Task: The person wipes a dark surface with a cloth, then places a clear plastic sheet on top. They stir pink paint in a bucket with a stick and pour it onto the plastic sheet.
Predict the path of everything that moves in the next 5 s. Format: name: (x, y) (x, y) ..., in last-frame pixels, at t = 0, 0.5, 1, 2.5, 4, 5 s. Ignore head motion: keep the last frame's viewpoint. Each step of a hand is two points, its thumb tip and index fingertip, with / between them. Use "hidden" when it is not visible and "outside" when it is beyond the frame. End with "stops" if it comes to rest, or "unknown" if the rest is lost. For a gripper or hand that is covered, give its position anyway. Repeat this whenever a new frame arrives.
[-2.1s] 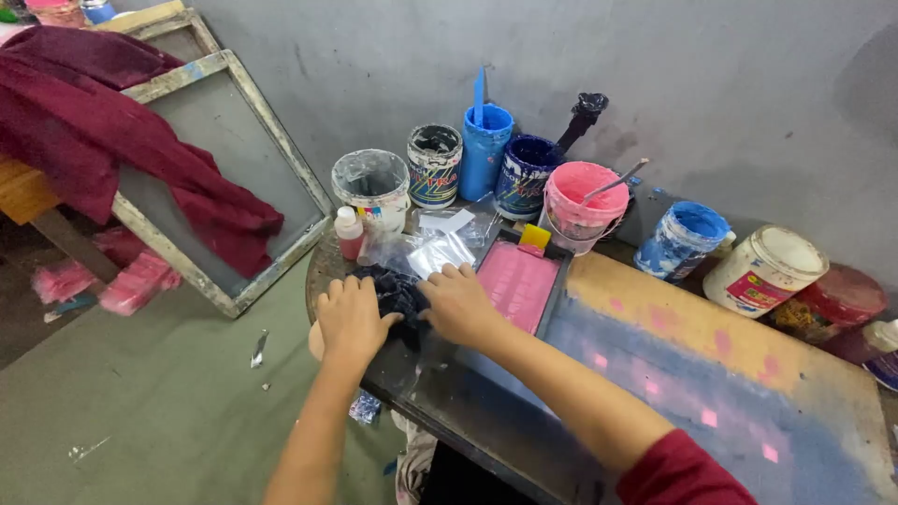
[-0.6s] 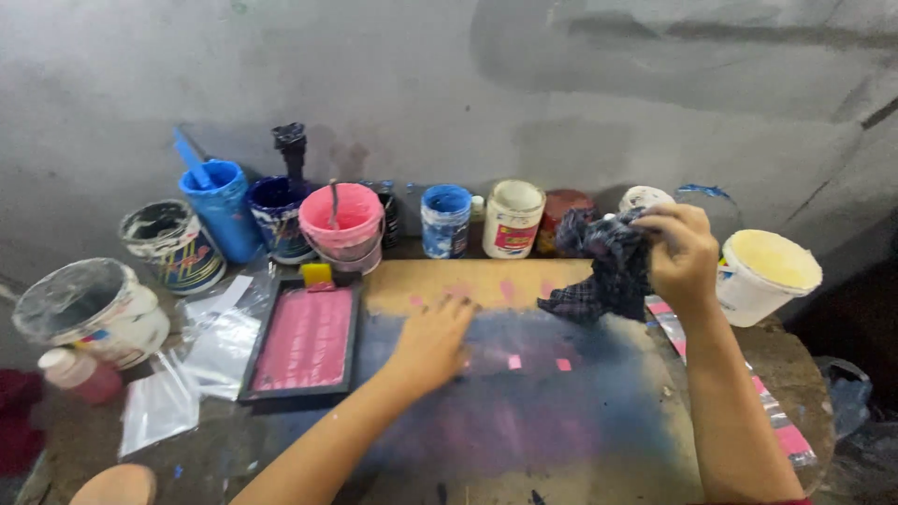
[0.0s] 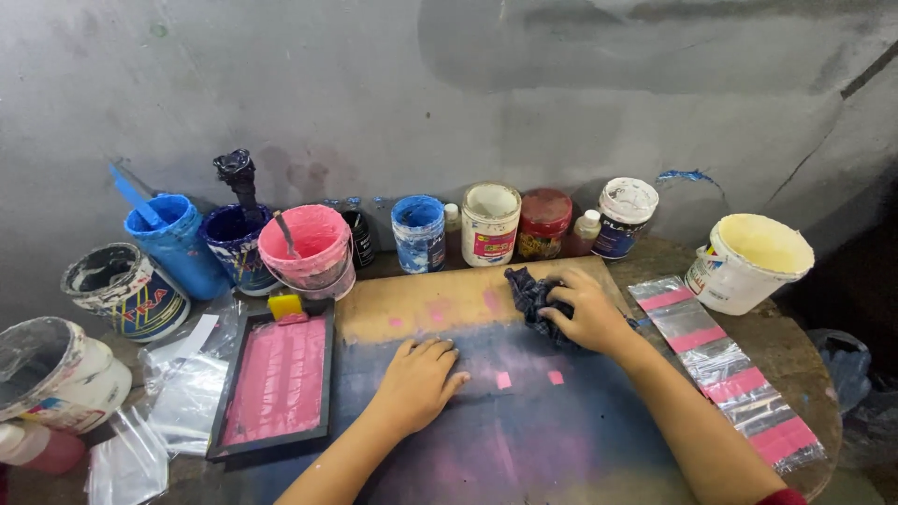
dark plaid cloth: (539, 299) (557, 281) (588, 303) (591, 299) stops
right hand: (540, 311)/(551, 307) (586, 281)/(575, 271) (552, 321)/(533, 314) (561, 304)/(526, 301) (561, 315)/(525, 304) (557, 314)/(522, 298)

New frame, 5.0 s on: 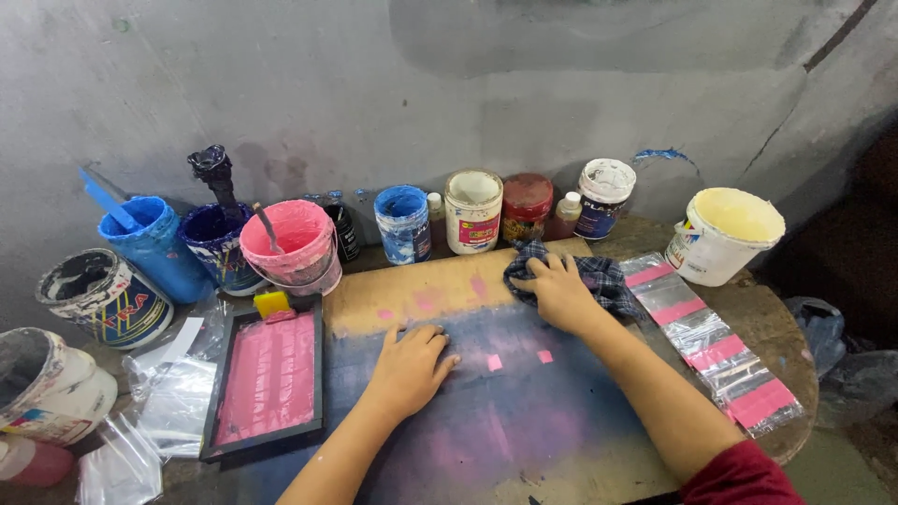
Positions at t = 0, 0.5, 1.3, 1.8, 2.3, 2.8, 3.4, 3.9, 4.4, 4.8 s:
dark plaid cloth: (582, 281) (577, 270) (590, 273) (590, 275) (591, 278) (589, 273) (590, 271) (592, 275) (602, 308) (595, 298)
right hand: (545, 294)/(511, 281) (581, 281)/(571, 274) (529, 308)/(529, 309) (517, 280)/(510, 283) (521, 299)/(516, 299) (515, 280)/(511, 278) (519, 279)/(519, 279) (523, 294)/(519, 295) (548, 362)/(551, 365) (533, 334)/(532, 337)

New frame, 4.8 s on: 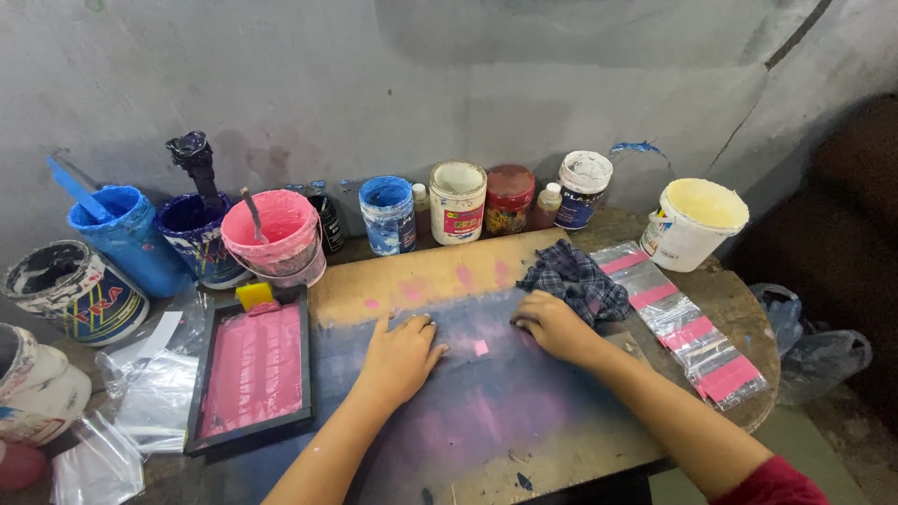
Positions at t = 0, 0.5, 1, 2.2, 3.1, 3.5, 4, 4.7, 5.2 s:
dark plaid cloth: (575, 285) (576, 290) (576, 286) (540, 282) (541, 289) (547, 303) (535, 257) (533, 265) (536, 258)
left hand: (443, 346)/(433, 328) (447, 349)/(434, 329) (441, 341)/(432, 329) (417, 339)/(432, 329) (420, 343)/(433, 329) (434, 353)/(431, 324) (424, 349)/(432, 327) stops
right hand: (516, 321)/(515, 324) (530, 336)/(525, 343) (524, 328)/(521, 335) (468, 311)/(467, 319) (476, 317)/(479, 323) (486, 355)/(488, 362) (456, 256)/(455, 259) (466, 297)/(464, 300) (459, 263)/(455, 263)

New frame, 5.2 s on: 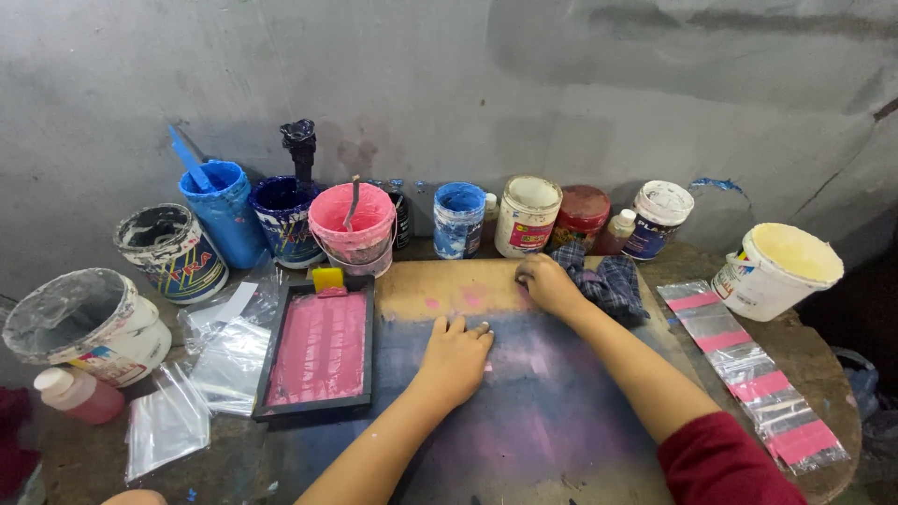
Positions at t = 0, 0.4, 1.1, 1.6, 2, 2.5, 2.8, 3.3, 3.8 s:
left hand: (480, 356)/(491, 336) (481, 357)/(491, 336) (483, 360)/(490, 335) (482, 357)/(490, 335) (479, 356)/(491, 336) (485, 361)/(491, 335) (479, 356)/(492, 336) (474, 350)/(487, 334) (409, 325)/(410, 329)
right hand: (519, 277)/(515, 277) (544, 318)/(533, 304) (541, 296)/(534, 282) (526, 297)/(524, 292) (524, 281)/(518, 273) (520, 306)/(515, 301) (511, 282)/(510, 280) (523, 301)/(520, 296) (515, 288)/(511, 286)

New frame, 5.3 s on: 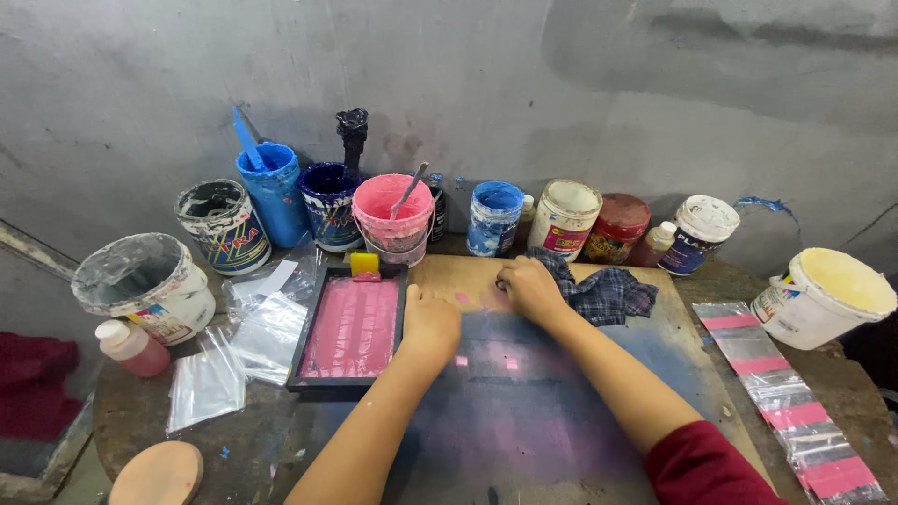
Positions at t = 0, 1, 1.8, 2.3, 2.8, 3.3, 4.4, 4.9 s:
dark plaid cloth: (592, 292) (588, 291) (570, 295) (554, 288) (560, 289) stops
right hand: (499, 284)/(502, 285) (499, 297)/(499, 298) (474, 306)/(473, 307) (458, 291)/(457, 290) (464, 282)/(460, 281) (464, 310)/(463, 311) (464, 276)/(460, 274) (475, 315)/(474, 317)

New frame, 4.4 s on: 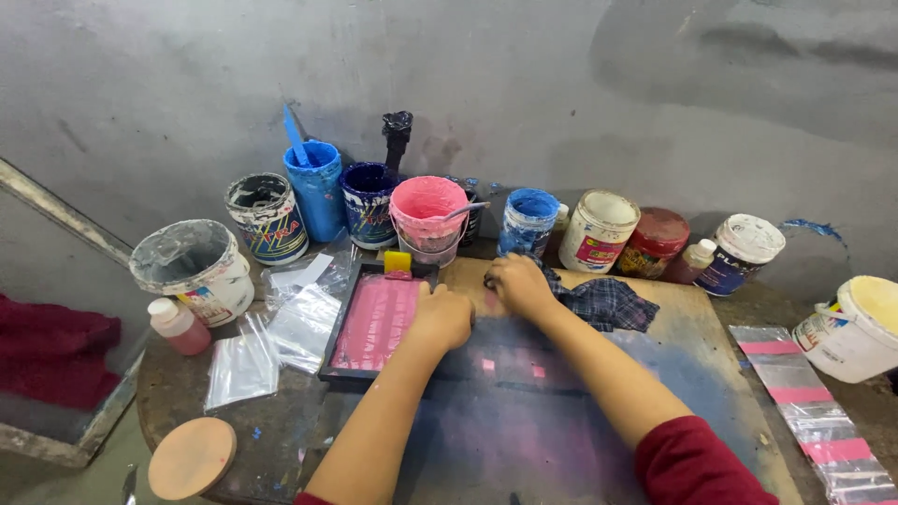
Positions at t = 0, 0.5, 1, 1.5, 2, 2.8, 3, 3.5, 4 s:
dark plaid cloth: (589, 302) (587, 306) (566, 340) (568, 323) (566, 336) (566, 319) (567, 328) (572, 324) (597, 325)
left hand: (458, 317)/(460, 319) (458, 320)/(464, 319) (453, 320)/(465, 332) (454, 318)/(463, 326) (455, 320)/(465, 332) (453, 319)/(462, 321) (456, 319)/(462, 320) (469, 329)/(463, 323) (517, 364)/(479, 315)
right hand: (492, 281)/(488, 278) (502, 321)/(501, 322) (497, 382)/(492, 392) (489, 341)/(484, 344) (508, 375)/(493, 382) (502, 346)/(494, 343) (498, 372)/(490, 374) (524, 373)/(513, 378) (577, 384)/(555, 380)

